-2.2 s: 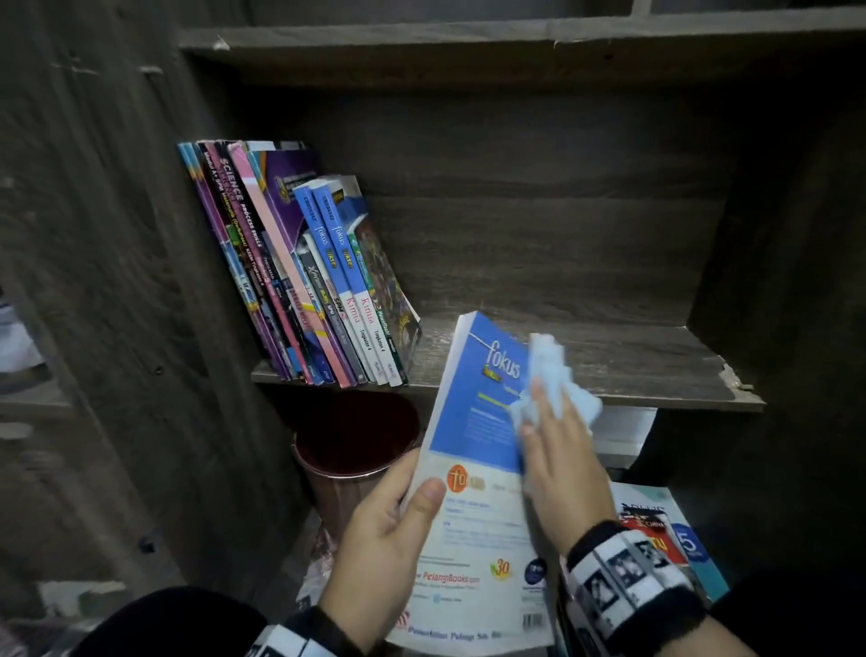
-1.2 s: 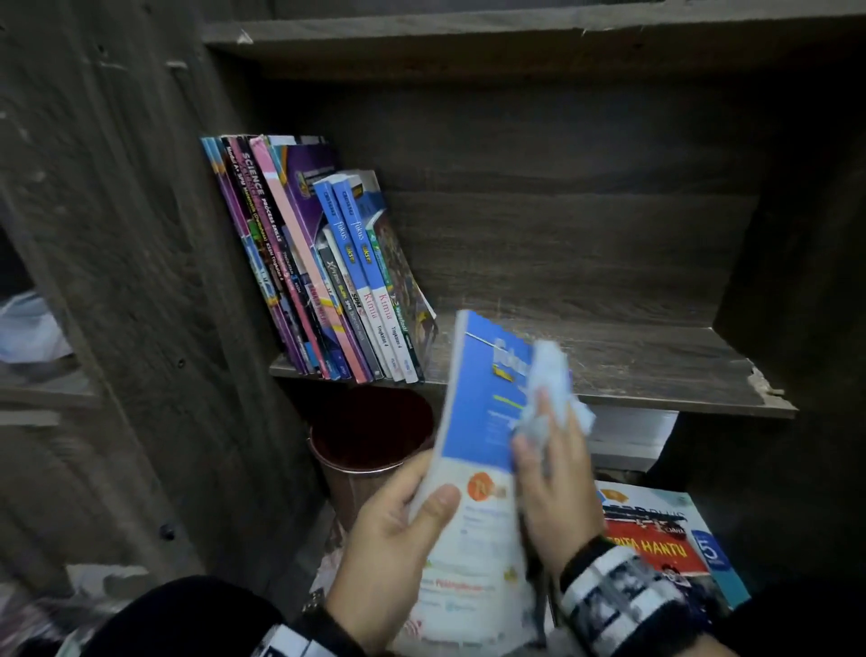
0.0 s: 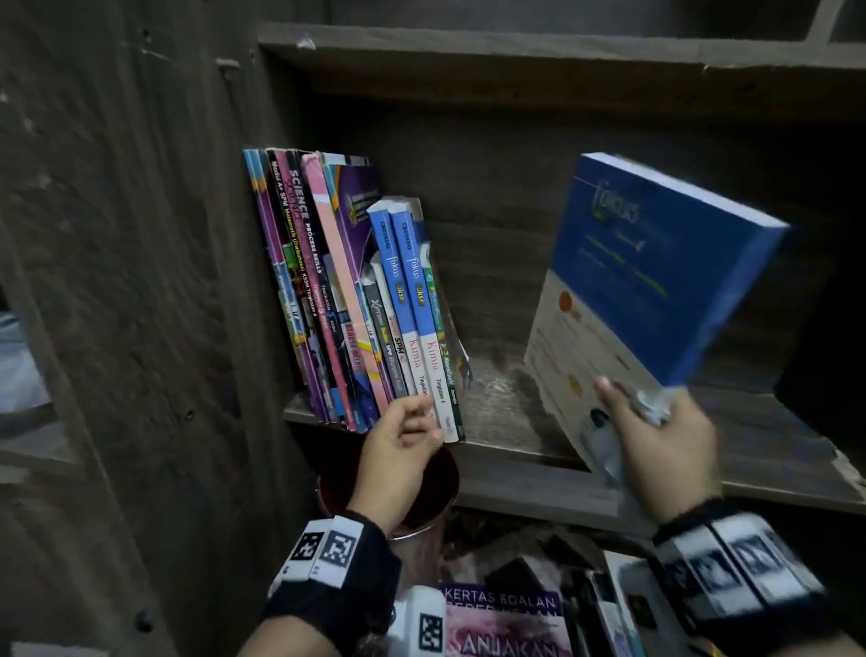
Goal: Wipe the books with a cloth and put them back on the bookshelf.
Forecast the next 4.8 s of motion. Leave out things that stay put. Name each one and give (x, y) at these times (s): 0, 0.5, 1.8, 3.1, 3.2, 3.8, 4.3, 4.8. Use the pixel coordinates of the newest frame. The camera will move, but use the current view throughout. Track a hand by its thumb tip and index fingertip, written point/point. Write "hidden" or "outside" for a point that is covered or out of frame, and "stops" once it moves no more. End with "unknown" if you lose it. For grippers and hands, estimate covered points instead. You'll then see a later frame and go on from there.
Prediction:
light blue cloth: (639, 413) (469, 400) outside (644, 569) (645, 526) (599, 589) (676, 485) (668, 523)
blue and white Fokus book: (636, 312) (453, 316) (452, 325) stops
pink Anjakan Prima book: (507, 639) (507, 639) outside outside outside (619, 617) outside outside
left hand: (437, 431)/(436, 403) (438, 432)/(434, 406) outside outside/(562, 621) outside/(575, 628) (506, 601)/(509, 534) outside/(572, 565) outside/(586, 593)
right hand: (597, 382)/(610, 384) (447, 383)/(464, 340) outside (636, 580)/(646, 540) (621, 554)/(633, 500) outside/(575, 584) (652, 527)/(665, 469) (687, 571)/(669, 480)

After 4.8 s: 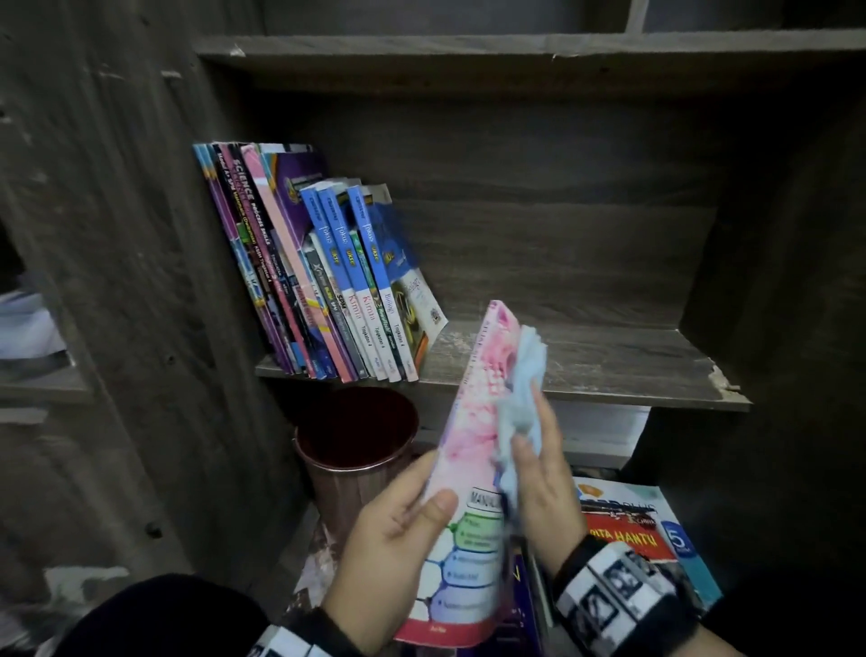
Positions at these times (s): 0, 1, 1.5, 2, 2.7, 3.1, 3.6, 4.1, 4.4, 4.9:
light blue cloth: (522, 400) (595, 426) (564, 428) (579, 394) (496, 402) (445, 490) (591, 397) (554, 485) (567, 391) (406, 351)
pink Anjakan Prima book: (474, 481) (474, 454) (461, 440) (492, 506) (490, 489) (435, 431) (486, 429) (492, 388) (560, 267) (397, 273)
left hand: (465, 504)/(462, 449) (403, 447)/(407, 447) (420, 445)/(424, 416) (460, 484)/(475, 469) (439, 470)/(462, 462) (381, 430)/(402, 405) (399, 418)/(424, 406) (410, 365)/(422, 352) (352, 347)/(348, 330) (352, 354)/(349, 337)
right hand: (524, 424)/(531, 375) (548, 438)/(549, 406) (507, 470)/(560, 405) (529, 430)/(548, 381) (477, 461)/(474, 402) (412, 559)/(412, 481) (550, 384)/(582, 353) (513, 470)/(501, 440) (545, 364)/(546, 366) (380, 332)/(391, 308)

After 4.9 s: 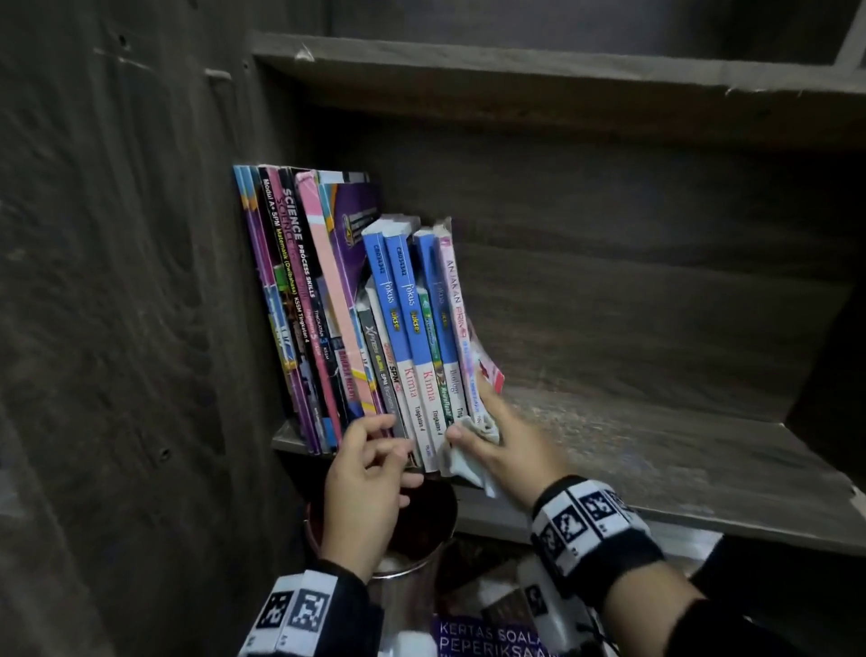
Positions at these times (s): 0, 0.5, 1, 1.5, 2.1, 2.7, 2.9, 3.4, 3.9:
light blue cloth: (474, 447) (544, 438) (500, 408) (527, 458) outside outside outside outside outside
pink Anjakan Prima book: (465, 339) (472, 359) (479, 348) (463, 352) stops
purple Pengajian Am book: (490, 639) (490, 639) (490, 639) (490, 639) (490, 639) outside outside outside outside
left hand: (401, 441)/(400, 420) (420, 462)/(418, 439) (452, 479)/(424, 442) (452, 537)/(446, 545) outside outside outside outside outside
right hand: (445, 421)/(453, 383) (533, 376)/(524, 398) (485, 343)/(490, 367) (540, 436)/(531, 418) outside outside outside outside outside/(677, 640)

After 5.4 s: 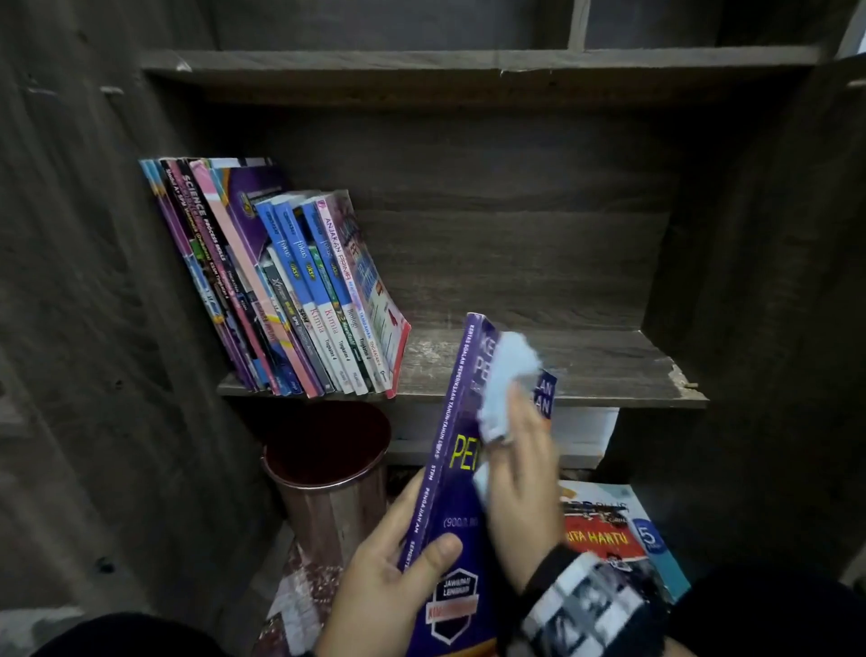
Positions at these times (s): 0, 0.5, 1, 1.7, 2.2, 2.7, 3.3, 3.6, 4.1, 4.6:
light blue cloth: (505, 393) (473, 406) (445, 440) (493, 381) (473, 439) (582, 442) (594, 378) (432, 460) (467, 415) (465, 407)
purple Pengajian Am book: (471, 494) (456, 473) (433, 456) (446, 472) (449, 418) (476, 422) (443, 448) (437, 463) (468, 481) (464, 472)
left hand: (472, 566)/(449, 470) (460, 542)/(435, 450) (429, 493)/(394, 427) (433, 534)/(406, 451) (461, 541)/(426, 448) (405, 443)/(394, 401) (402, 482)/(399, 442) (384, 464)/(397, 440) (429, 502)/(440, 473) (433, 487)/(440, 467)
right hand: (495, 437)/(502, 381) (456, 462)/(462, 401) (422, 508)/(429, 436) (484, 430)/(489, 370) (422, 500)/(452, 412) (490, 435)/(489, 387) (533, 400)/(592, 346) (402, 518)/(391, 463) (433, 469)/(431, 407) (439, 456)/(433, 395)

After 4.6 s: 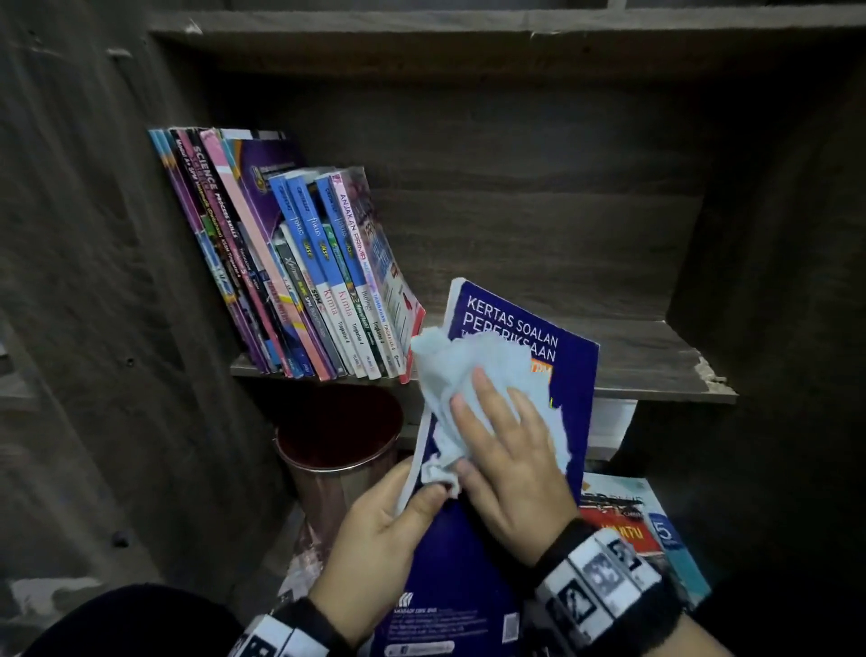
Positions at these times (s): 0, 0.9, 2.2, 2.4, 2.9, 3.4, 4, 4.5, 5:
light blue cloth: (484, 396) (474, 444) (559, 467) (515, 379) (402, 382) (431, 400) (633, 525) (641, 552) (604, 570)
purple Pengajian Am book: (490, 467) (432, 404) (546, 290) (536, 218) (384, 255) (389, 271) (384, 256) stops
red and black Cerita Hantu book: (622, 542) (622, 542) (622, 542) (622, 542) (622, 542) (622, 542) (622, 542) (611, 566) (575, 562)
left hand: (449, 477)/(456, 457) (375, 434)/(397, 408) (404, 318)/(416, 316) (372, 328)/(380, 334) (373, 339)/(378, 337) (401, 387)/(402, 390) (519, 528)/(524, 541) (569, 579)/(572, 592) (563, 563)/(562, 560)
right hand: (456, 446)/(451, 382) (444, 492)/(452, 429) (534, 400)/(539, 384) (506, 326)/(518, 324) (379, 339)/(397, 304) (421, 381)/(417, 352) (621, 489)/(628, 479) (616, 567)/(650, 536) (588, 573)/(609, 541)

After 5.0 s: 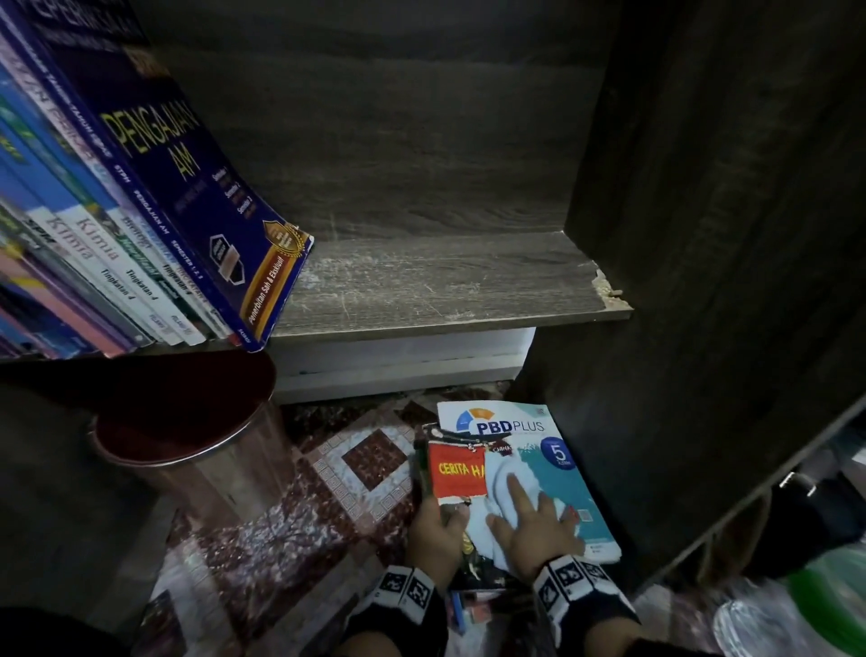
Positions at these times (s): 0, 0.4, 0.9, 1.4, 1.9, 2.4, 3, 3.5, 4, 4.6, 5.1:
light blue cloth: (506, 501) (539, 433) (512, 266) (413, 194) (365, 166) (390, 277) (403, 198) (377, 180) (405, 149) (412, 293) (413, 278)
red and black Cerita Hantu book: (476, 504) (488, 473) (458, 338) (433, 207) (386, 234) (374, 145) (295, 210) (325, 241) (334, 247) (269, 185) (334, 163)
left hand: (465, 506)/(463, 504) (474, 449)/(482, 431) (407, 337)/(436, 314) (372, 195)/(411, 181) (328, 194)/(374, 186) (344, 247)/(369, 160) (240, 166)/(261, 133) (274, 183)/(328, 157) (301, 198)/(342, 169) (149, 127)/(204, 131) (192, 193)/(222, 200)
right hand: (490, 510)/(511, 470) (521, 439)/(551, 407) (487, 286)/(516, 236) (396, 233)/(425, 152) (367, 201)/(369, 115) (336, 214)/(352, 178) (362, 231)/(395, 148) (334, 209)/(382, 139) (376, 156)/(415, 101) (360, 202)/(335, 232) (358, 208)/(360, 185)

